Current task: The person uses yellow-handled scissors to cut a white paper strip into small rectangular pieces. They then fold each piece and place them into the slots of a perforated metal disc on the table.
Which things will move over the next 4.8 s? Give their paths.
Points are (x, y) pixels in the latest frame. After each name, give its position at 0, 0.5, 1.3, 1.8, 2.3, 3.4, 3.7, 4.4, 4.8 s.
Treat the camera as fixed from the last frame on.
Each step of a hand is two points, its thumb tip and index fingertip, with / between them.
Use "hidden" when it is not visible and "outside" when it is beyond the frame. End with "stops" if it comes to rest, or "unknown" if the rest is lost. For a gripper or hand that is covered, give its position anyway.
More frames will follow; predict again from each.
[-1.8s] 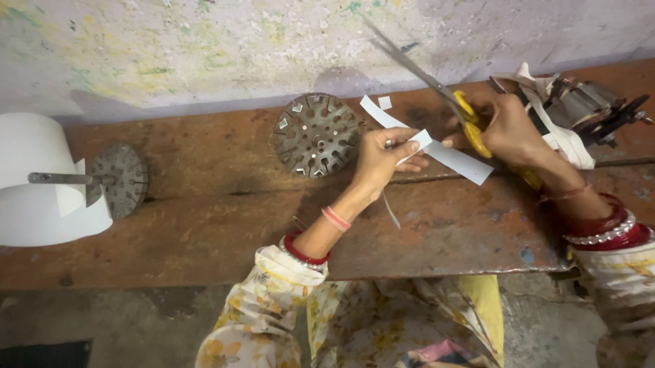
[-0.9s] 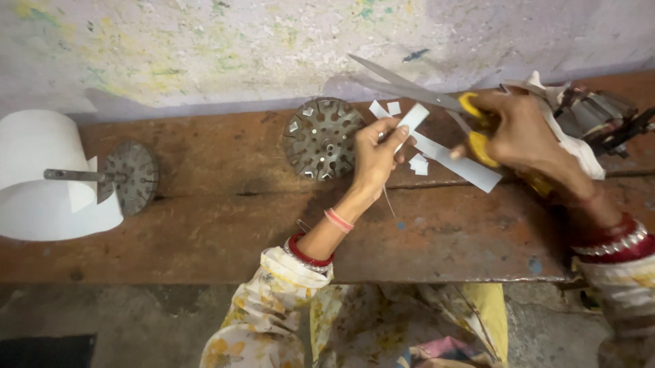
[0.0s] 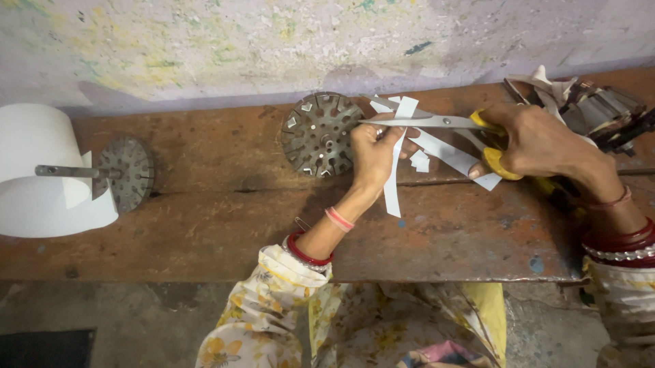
yellow-handled scissors: (448, 122) (446, 125) (450, 126) (451, 126) (448, 127) (460, 95) (449, 99) (455, 88) (458, 111)
white paper strip: (395, 155) (394, 159) (399, 162) (400, 165) (402, 167) (414, 175) (420, 182) (415, 159) (395, 143)
left hand: (401, 125)/(409, 116) (401, 128)/(404, 116) (406, 129)/(413, 128) (408, 132)/(415, 129) (411, 136)/(416, 128) (427, 154)/(428, 135) (435, 159)/(433, 147) (420, 143)/(426, 138) (392, 122)/(399, 111)
right hand: (499, 154)/(483, 117) (472, 169)/(482, 125) (492, 157)/(482, 121) (497, 153)/(486, 118) (491, 160)/(482, 129) (474, 146)/(491, 106) (457, 143)/(455, 118) (453, 138)/(461, 119) (476, 169)/(500, 129)

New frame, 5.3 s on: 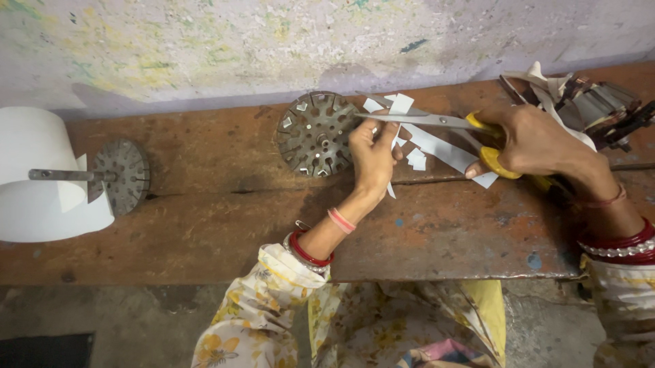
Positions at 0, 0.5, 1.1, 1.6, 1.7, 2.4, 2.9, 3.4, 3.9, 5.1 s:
yellow-handled scissors: (444, 121) (445, 122) (443, 124) (443, 124) (443, 125) (445, 126) (447, 125) (445, 129) (447, 130) (457, 95)
white paper strip: (395, 138) (396, 141) (398, 144) (399, 144) (399, 144) (400, 146) (401, 147) (406, 152) stops
left hand: (397, 122)/(403, 122) (400, 123)/(406, 122) (399, 127)/(404, 128) (401, 127)/(407, 126) (401, 127)/(406, 125) (402, 128)/(408, 132) (403, 129)/(410, 133) (410, 135)/(419, 132) stops
right hand: (496, 155)/(480, 116) (473, 166)/(480, 121) (483, 161)/(480, 125) (484, 161)/(476, 123) (492, 157)/(475, 122) (493, 156)/(474, 120) (488, 155)/(476, 119) (489, 158)/(476, 120) (483, 164)/(481, 123) (472, 143)/(485, 119)

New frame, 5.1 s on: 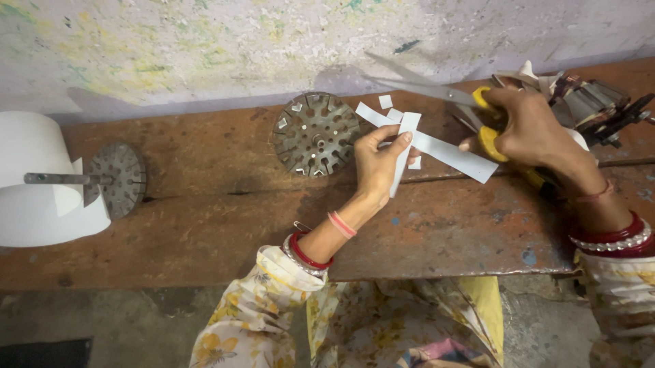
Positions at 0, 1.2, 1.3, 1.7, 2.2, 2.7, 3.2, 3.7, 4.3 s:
yellow-handled scissors: (451, 95) (438, 123) (439, 123) (438, 125) (437, 127) (441, 126) stops
right hand: (466, 142)/(479, 118) (461, 172)/(466, 122) (465, 169)/(467, 118) (474, 165)/(468, 121) (461, 176)/(465, 121) (487, 156)/(471, 121) (485, 151)/(472, 109) (495, 155)/(475, 118) (484, 156)/(473, 118)

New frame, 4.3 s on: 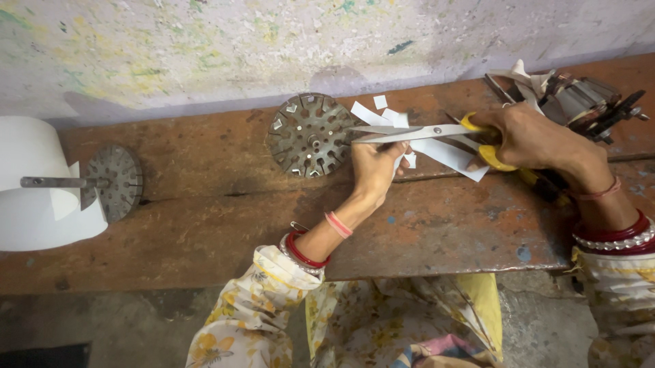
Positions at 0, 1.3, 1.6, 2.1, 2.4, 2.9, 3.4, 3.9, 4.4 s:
white paper strip: (399, 153) (389, 130) (392, 134) (393, 138) (394, 139) (394, 140) stops
left hand: (407, 140)/(408, 134) (391, 126)/(386, 110) (392, 128)/(391, 117) (397, 131)/(399, 119) (398, 131)/(401, 121) (398, 131)/(400, 122) (398, 132)/(401, 122) (400, 133)/(405, 128) (403, 134)/(407, 130)
right hand: (480, 155)/(468, 118) (463, 159)/(472, 112) (467, 156)/(469, 119) (471, 156)/(465, 119) (461, 167)/(464, 118) (470, 162)/(466, 119) (470, 166)/(466, 119) (497, 155)/(469, 120) (494, 153)/(472, 118)

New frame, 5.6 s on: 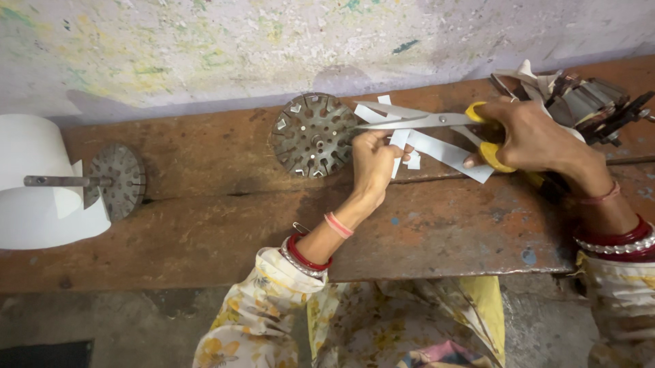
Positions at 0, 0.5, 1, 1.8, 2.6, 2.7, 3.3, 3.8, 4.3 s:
white paper strip: (398, 146) (397, 133) (396, 118) (401, 132) (402, 132) stops
left hand: (400, 150)/(407, 130) (401, 128)/(400, 124) (393, 127)/(394, 113) (403, 133)/(407, 121) (402, 135)/(402, 121) (402, 134)/(405, 123) stops
right hand: (467, 164)/(475, 114) (469, 165)/(482, 112) (477, 159)/(476, 115) (476, 159)/(470, 119) (470, 171)/(469, 124) (468, 170)/(471, 125) (480, 163)/(471, 123) (479, 162)/(472, 122) (495, 155)/(475, 119)

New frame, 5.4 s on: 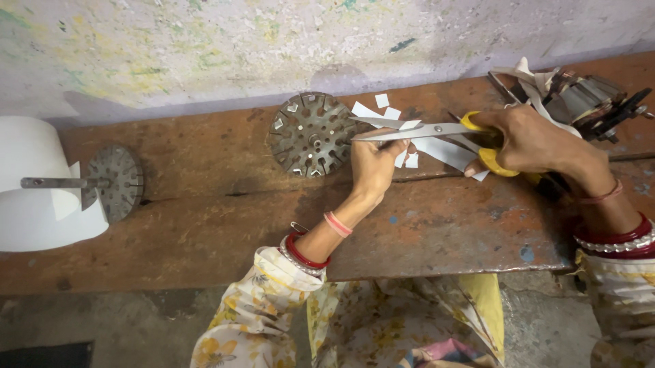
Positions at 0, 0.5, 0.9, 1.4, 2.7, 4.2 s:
yellow-handled scissors: (439, 129) (441, 128) (434, 132) (438, 130) (461, 85) (438, 121)
white paper strip: (404, 144) (405, 145) (405, 147) (406, 147) (393, 116) (401, 115)
left hand: (408, 140)/(412, 132) (409, 140)/(412, 130) (409, 144)/(414, 138) (412, 142)/(414, 133) (388, 124)/(388, 103) (393, 129)/(394, 116)
right hand: (479, 161)/(468, 116) (484, 161)/(475, 118) (468, 172)/(463, 124) (476, 164)/(468, 123) (467, 139)/(493, 108) (469, 159)/(466, 117)

